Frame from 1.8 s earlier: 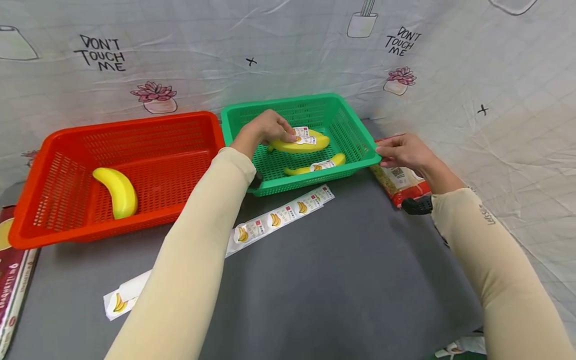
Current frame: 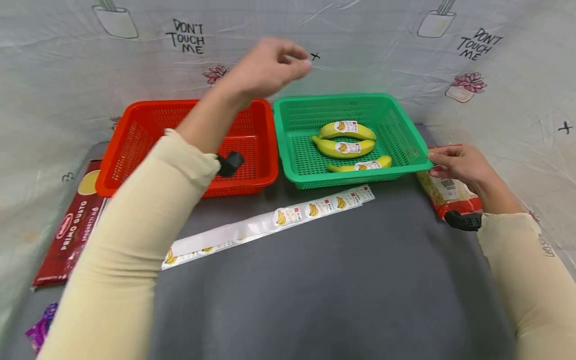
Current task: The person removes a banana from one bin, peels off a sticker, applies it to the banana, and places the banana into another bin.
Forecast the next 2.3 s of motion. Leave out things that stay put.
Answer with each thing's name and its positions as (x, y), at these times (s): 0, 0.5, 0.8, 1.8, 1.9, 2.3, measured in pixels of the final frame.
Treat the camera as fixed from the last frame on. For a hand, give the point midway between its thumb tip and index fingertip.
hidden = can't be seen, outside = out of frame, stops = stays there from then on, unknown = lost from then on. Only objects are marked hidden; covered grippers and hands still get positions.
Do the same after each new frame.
right hand: (427, 155) (422, 159) (420, 160) (424, 141) unknown

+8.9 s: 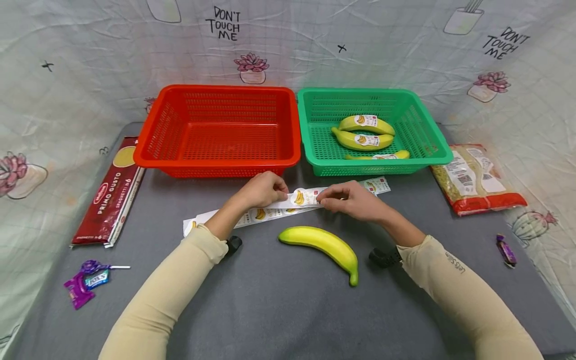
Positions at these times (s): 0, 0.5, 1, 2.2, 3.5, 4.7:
left hand: (284, 197) (284, 200) (285, 201) (282, 203) (298, 197) (301, 195)
right hand: (317, 205) (306, 192) (302, 195) (308, 194) (308, 194) (324, 205)

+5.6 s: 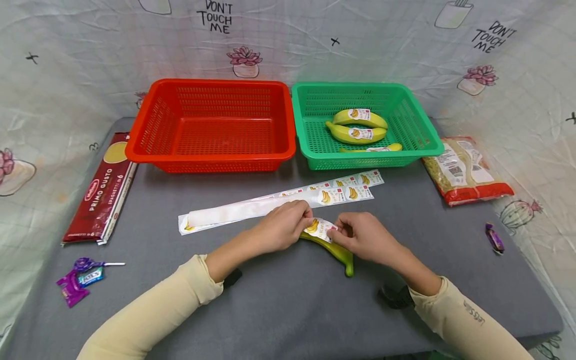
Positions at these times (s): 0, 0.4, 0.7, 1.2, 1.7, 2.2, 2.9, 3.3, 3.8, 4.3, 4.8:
right hand: (334, 237) (332, 238) (333, 236) (333, 237) (334, 237) (334, 236) (327, 236) (328, 236) (384, 146) (437, 138) (438, 140)

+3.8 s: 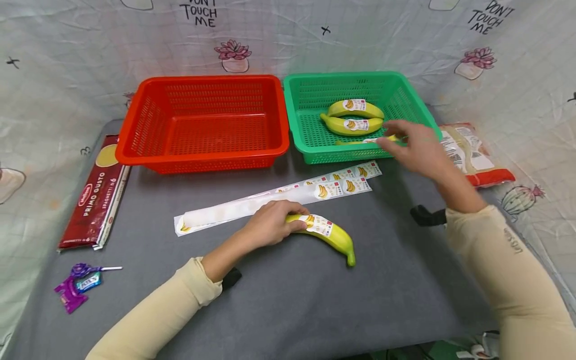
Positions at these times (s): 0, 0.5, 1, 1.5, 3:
yellow banana with green stem: (325, 230) (325, 230) (325, 229) (352, 180) (370, 132)
white banana sticker: (318, 225) (319, 225) (318, 225) (340, 175) (363, 128)
left hand: (306, 223) (307, 223) (307, 222) (324, 171) (354, 127)
right hand: (379, 138) (434, 127) stops

